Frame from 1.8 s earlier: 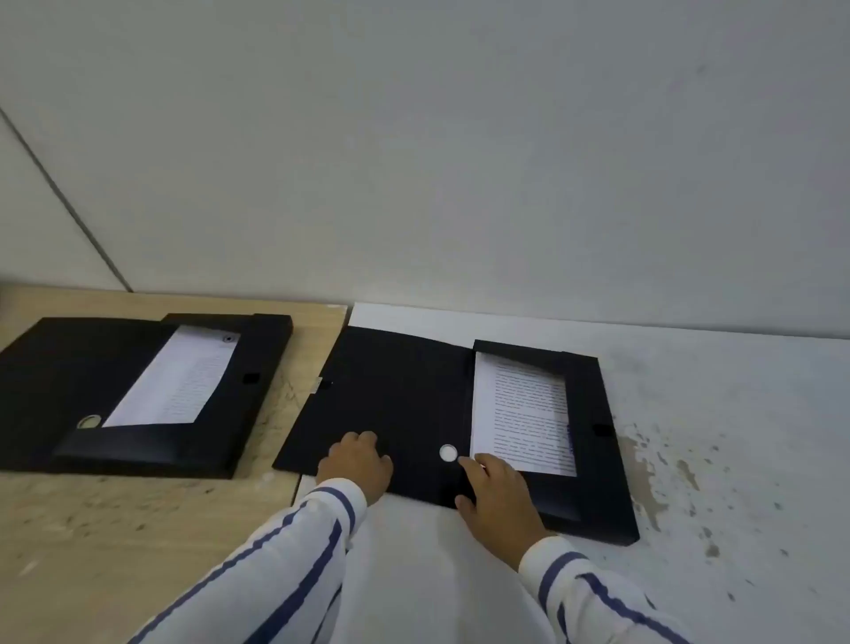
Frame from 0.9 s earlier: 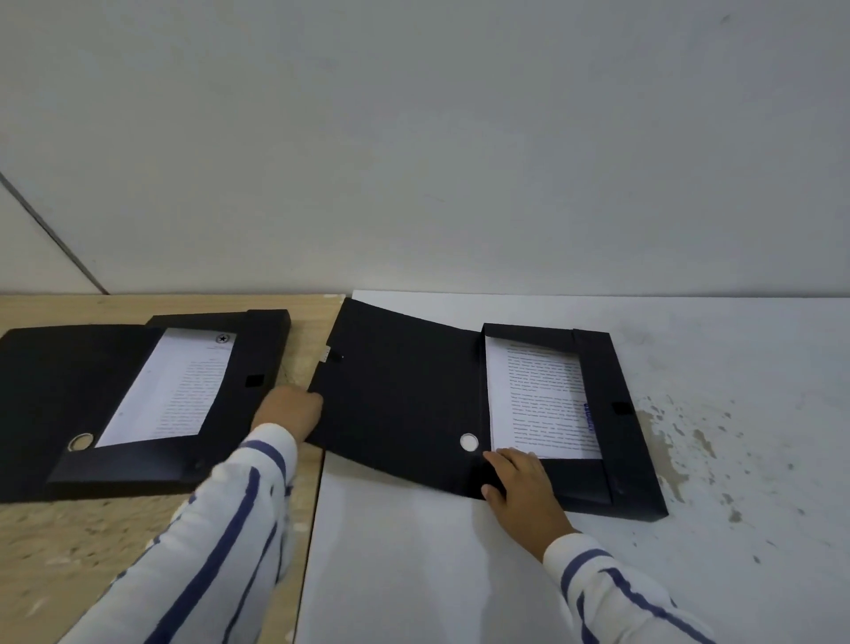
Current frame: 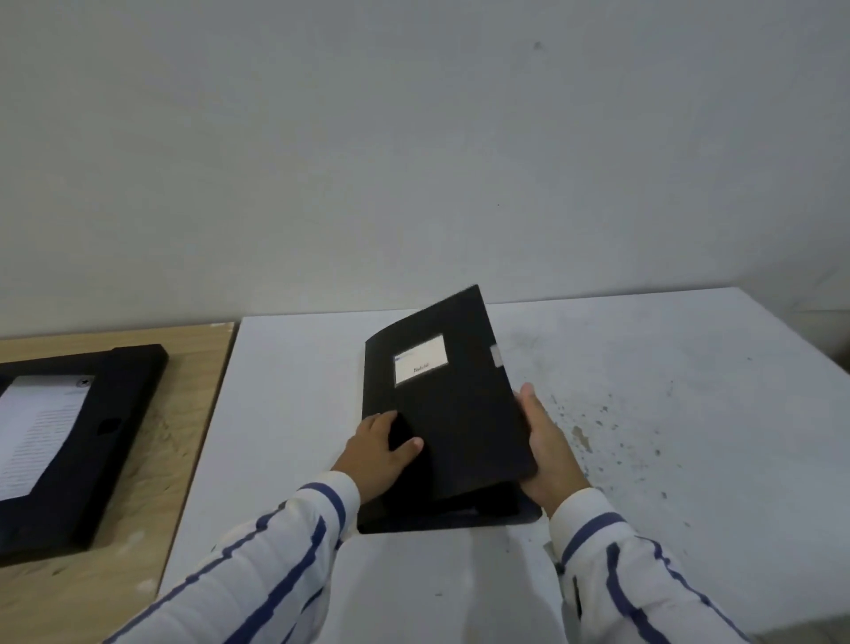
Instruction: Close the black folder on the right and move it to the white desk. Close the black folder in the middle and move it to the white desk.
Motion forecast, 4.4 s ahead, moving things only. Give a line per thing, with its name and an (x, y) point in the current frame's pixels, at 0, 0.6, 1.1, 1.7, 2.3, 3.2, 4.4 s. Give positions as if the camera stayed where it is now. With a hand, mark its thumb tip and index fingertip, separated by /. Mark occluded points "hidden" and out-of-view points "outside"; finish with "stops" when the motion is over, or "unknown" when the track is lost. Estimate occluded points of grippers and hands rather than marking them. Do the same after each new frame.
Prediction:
black box folder: (445, 418) (443, 432) (446, 413) (454, 373) (457, 367) stops
black box folder: (60, 445) (60, 445) (60, 445) (60, 445) (60, 445) (60, 445) (123, 451)
left hand: (421, 437)/(395, 409) (429, 451)/(396, 412) (427, 431)/(378, 405) (440, 384)/(394, 363) (406, 396)/(371, 378) outside outside
right hand: (519, 384)/(488, 391) (506, 453)/(513, 431) (511, 438)/(508, 431) (511, 384)/(512, 379) (454, 393)/(459, 366) outside outside

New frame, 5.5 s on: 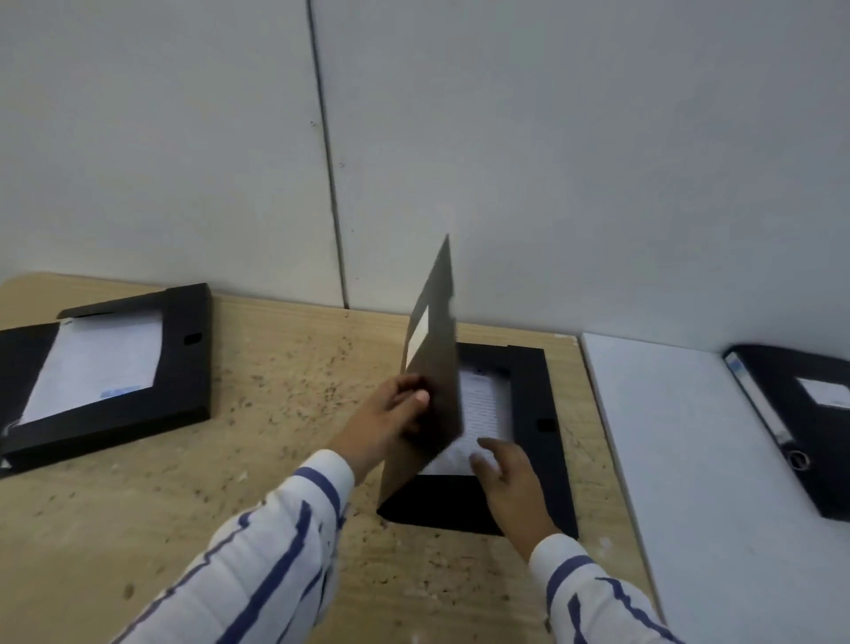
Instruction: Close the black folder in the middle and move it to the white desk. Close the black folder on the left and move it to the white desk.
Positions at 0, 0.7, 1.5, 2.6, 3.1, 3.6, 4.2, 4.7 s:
black box folder: (471, 432) (481, 432) (524, 420) (656, 422) (676, 419) (671, 404) (671, 404) hidden
left hand: (424, 394)/(426, 381) (457, 461)/(445, 420) (505, 447)/(465, 393) (684, 439)/(632, 394) (673, 429)/(622, 389) (531, 425)/(493, 390) (175, 506)/(155, 466) (17, 482)/outside
right hand: (471, 455)/(472, 441) (549, 468)/(553, 438) (594, 462)/(604, 449) (765, 448)/(787, 442) (725, 440)/(744, 417) (559, 434)/(555, 408) (215, 511)/(229, 471) (53, 479)/(65, 444)

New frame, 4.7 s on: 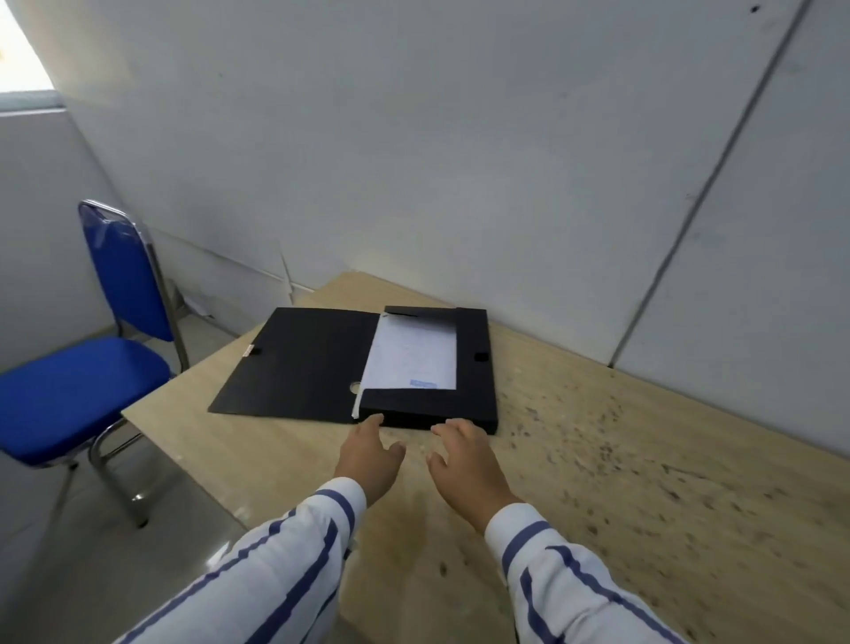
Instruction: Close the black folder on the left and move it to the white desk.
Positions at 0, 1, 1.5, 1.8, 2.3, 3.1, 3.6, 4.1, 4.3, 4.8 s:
black box folder: (392, 367) (437, 399) (441, 395) (441, 393) (451, 388) (446, 401) (449, 402) (480, 415) (519, 426) (685, 501)
left hand: (401, 440)/(380, 412) (251, 386)/(232, 384) (261, 356)/(249, 387) (269, 332)/(268, 347) (380, 279)/(378, 281) (414, 380)/(394, 352) (402, 384)/(385, 373) (417, 398)/(407, 381) (464, 413)/(453, 392) (717, 518)/(679, 476)
right hand: (431, 449)/(432, 421) (368, 400)/(387, 385) (369, 397)/(387, 385) (370, 396)/(388, 383) (408, 347)/(413, 342) (488, 394)/(497, 380) (484, 404)/(495, 406) (506, 436)/(511, 427) (563, 464)/(563, 449) outside

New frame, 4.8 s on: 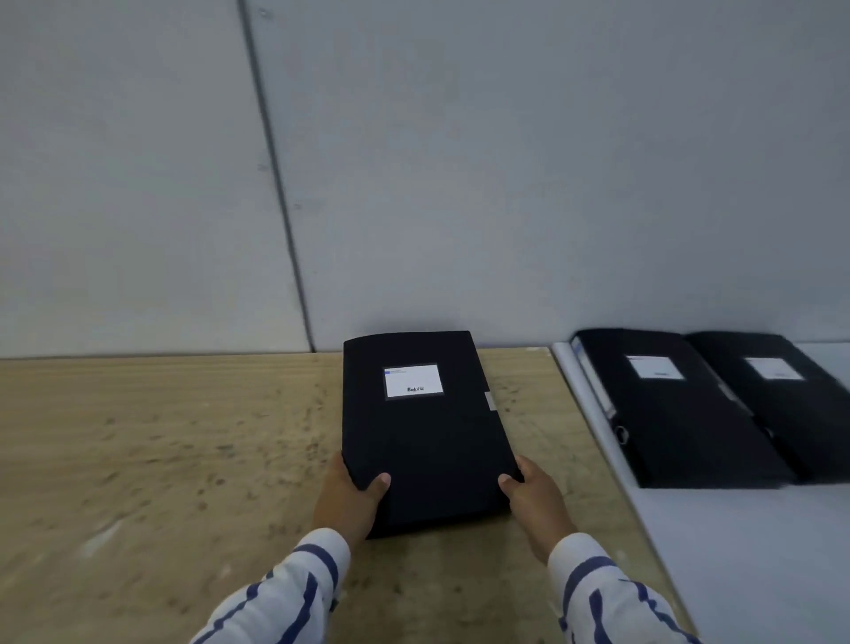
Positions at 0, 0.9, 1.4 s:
black box folder: (425, 429) (528, 409) (536, 409)
left hand: (389, 472)/(361, 445) (501, 444)/(467, 425) (508, 444)/(466, 409)
right hand: (504, 476)/(493, 458) (600, 453)/(607, 438) (587, 454)/(598, 421)

